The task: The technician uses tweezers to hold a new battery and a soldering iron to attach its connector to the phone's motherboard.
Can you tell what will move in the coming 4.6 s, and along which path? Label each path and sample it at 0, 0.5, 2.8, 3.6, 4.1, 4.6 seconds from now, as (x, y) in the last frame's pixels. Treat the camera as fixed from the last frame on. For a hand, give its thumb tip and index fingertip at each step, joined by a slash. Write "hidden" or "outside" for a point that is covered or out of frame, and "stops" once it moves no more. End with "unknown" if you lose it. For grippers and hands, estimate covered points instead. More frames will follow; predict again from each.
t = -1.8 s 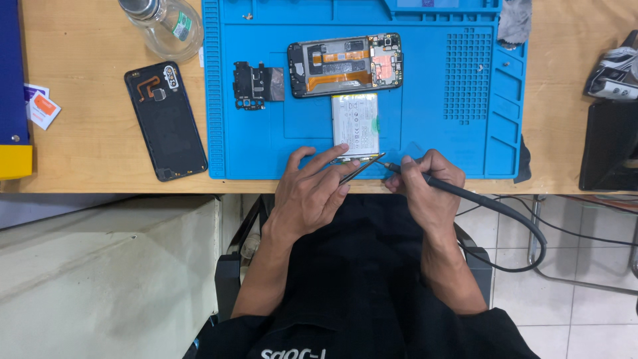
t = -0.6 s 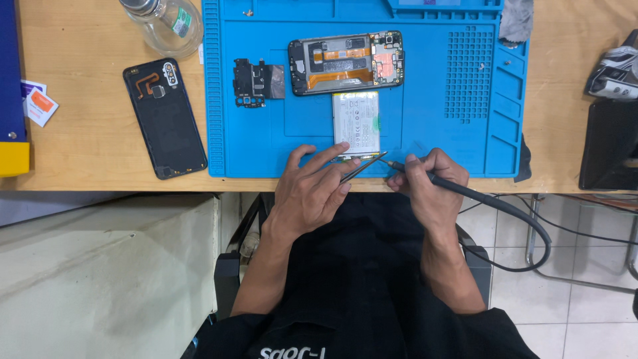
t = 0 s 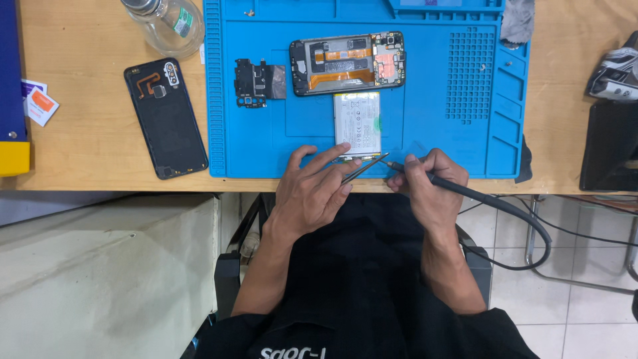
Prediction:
metal tweezers: (364, 168) (363, 167) (294, 149) (437, 138) (599, 71) (586, 67)
black corded soldering iron: (441, 182) (440, 181) hidden hidden outside outside
left hand: (354, 192)/(343, 193) (355, 191)/(343, 194) (302, 170)/(320, 179) (449, 165)/(432, 124) (621, 79)/(604, 77) (594, 80)/(589, 75)

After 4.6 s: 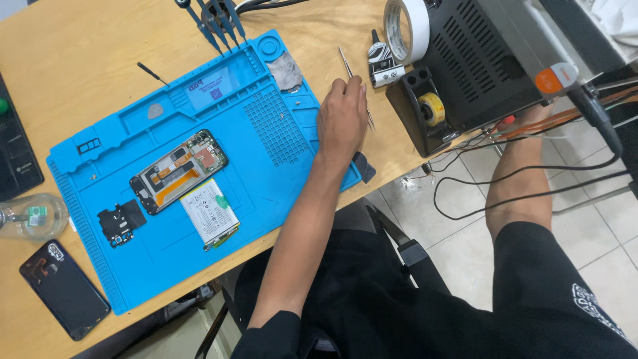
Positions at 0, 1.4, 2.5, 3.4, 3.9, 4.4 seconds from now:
metal tweezers: (355, 86) (334, 71) (167, 82) (131, 98) (144, 56) (178, 33)
left hand: (365, 91)/(363, 88) (343, 86)/(339, 90) (204, 91)/(195, 91) (159, 101)/(157, 106) (163, 68)/(164, 70) (195, 44)/(189, 56)
right hand: (560, 79)/(534, 72) (604, 119)/(637, 107) (583, 149)/(598, 141) (637, 110)/outside (581, 71)/(566, 51) (504, 170)/(504, 170)

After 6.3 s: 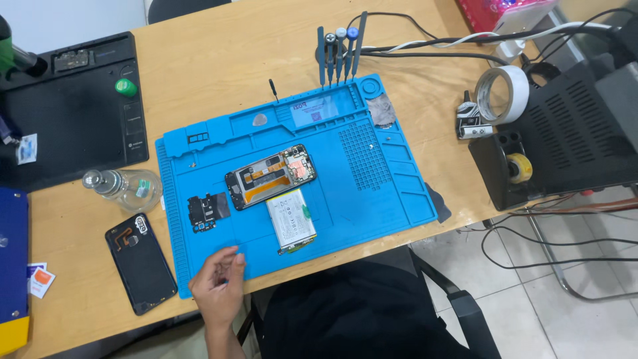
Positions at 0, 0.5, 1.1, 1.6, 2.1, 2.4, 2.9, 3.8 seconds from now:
black-handled scissors: hidden hidden outside (471, 275) (473, 265) (458, 261) (454, 268) (463, 269)
left hand: (242, 264)/(236, 255) (247, 264)/(244, 258) (249, 263)/(245, 257) (248, 262)/(246, 259) (249, 262)/(247, 258) (254, 262)/(250, 259) (282, 271)/(269, 259) (312, 274)/(304, 261)

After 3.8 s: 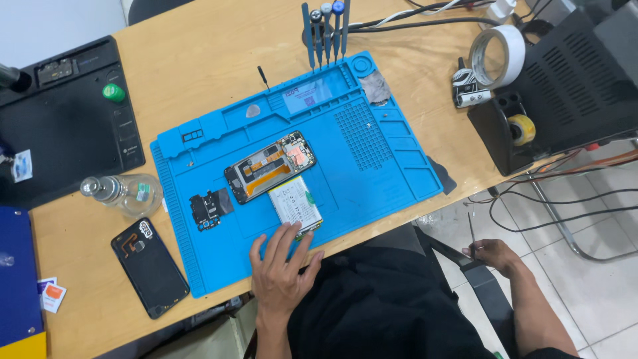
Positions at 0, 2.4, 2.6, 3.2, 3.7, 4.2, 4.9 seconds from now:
black-handled scissors: (473, 239) (497, 239) (425, 236) (366, 302) (347, 299) (341, 297) (348, 297)
round green spool of solder wick: hidden (454, 234) (382, 230) (320, 248) (307, 259) (306, 255) (302, 269)
left hand: (322, 255)/(313, 243) (383, 275)/(373, 236) (386, 245)/(382, 220) (325, 257)/(331, 233) (324, 273)/(327, 243) (325, 274)/(317, 234) (322, 272)/(336, 260)
right hand: (464, 256)/(470, 261) (463, 253)/(489, 250) (391, 260)/(405, 246) (389, 331)/(379, 285) (375, 340)/(362, 294) (362, 325)/(362, 281) (365, 325)/(368, 292)

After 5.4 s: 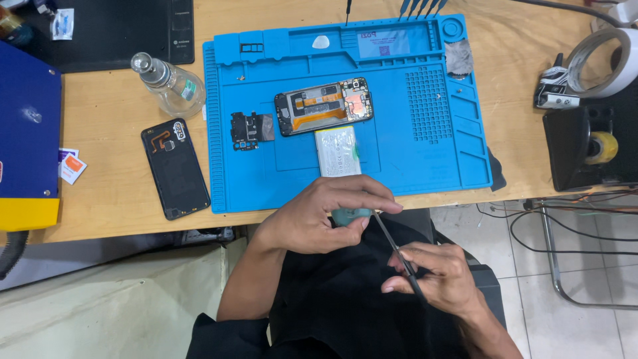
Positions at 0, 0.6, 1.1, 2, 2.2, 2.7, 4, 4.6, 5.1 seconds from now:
black-handled scissors: (400, 255) (442, 198) (440, 188) (433, 155) (428, 154) stops
round green spool of solder wick: (351, 214) (328, 207) (327, 198) (326, 176) (354, 203) (362, 215) (347, 221) (349, 217) (354, 234)
left hand: (372, 225)/(399, 214) (353, 211)/(357, 194) (228, 81)/(230, 82) (328, 190)/(334, 151) (355, 219)/(362, 176) (367, 230)/(378, 187) (367, 229)/(371, 212) (367, 221)/(372, 215) (375, 237)/(378, 234)
right hand: (384, 294)/(397, 272) (419, 226)/(453, 220) (420, 211)/(449, 209) (441, 190)/(442, 179) (415, 181)/(417, 167) (381, 221)/(384, 215) (382, 218)/(380, 219) (386, 216)/(385, 217) (390, 228)/(386, 229)

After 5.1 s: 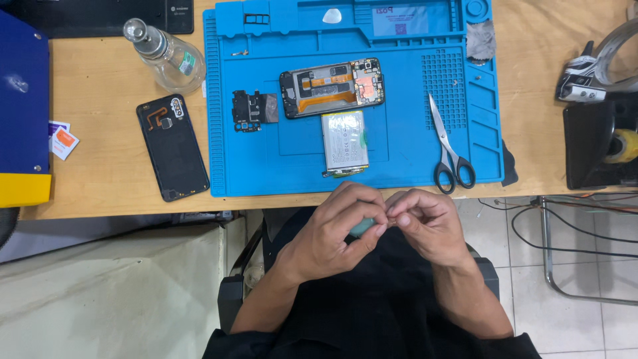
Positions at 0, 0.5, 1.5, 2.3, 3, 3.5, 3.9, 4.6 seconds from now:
black-handled scissors: (447, 149) (447, 149) (447, 149) (447, 149) (447, 149) (447, 149) (447, 149) (467, 141)
round green spool of solder wick: (361, 225) (362, 223) (361, 221) (372, 207) (371, 209) (365, 201) (353, 192) (300, 160)
left hand: (384, 230)/(388, 228) (381, 222)/(385, 220) (377, 229)/(382, 217) (383, 231)/(400, 223) (389, 229)/(400, 229) (385, 220)/(394, 217) (371, 208)/(373, 209) (314, 173)/(320, 165)
right hand: (398, 220)/(393, 220) (386, 226)/(390, 217) (382, 227)/(385, 223) (391, 230)/(395, 228) (397, 227)/(396, 227) (385, 217)/(389, 218) (389, 213)/(400, 205) (469, 164)/(470, 151)

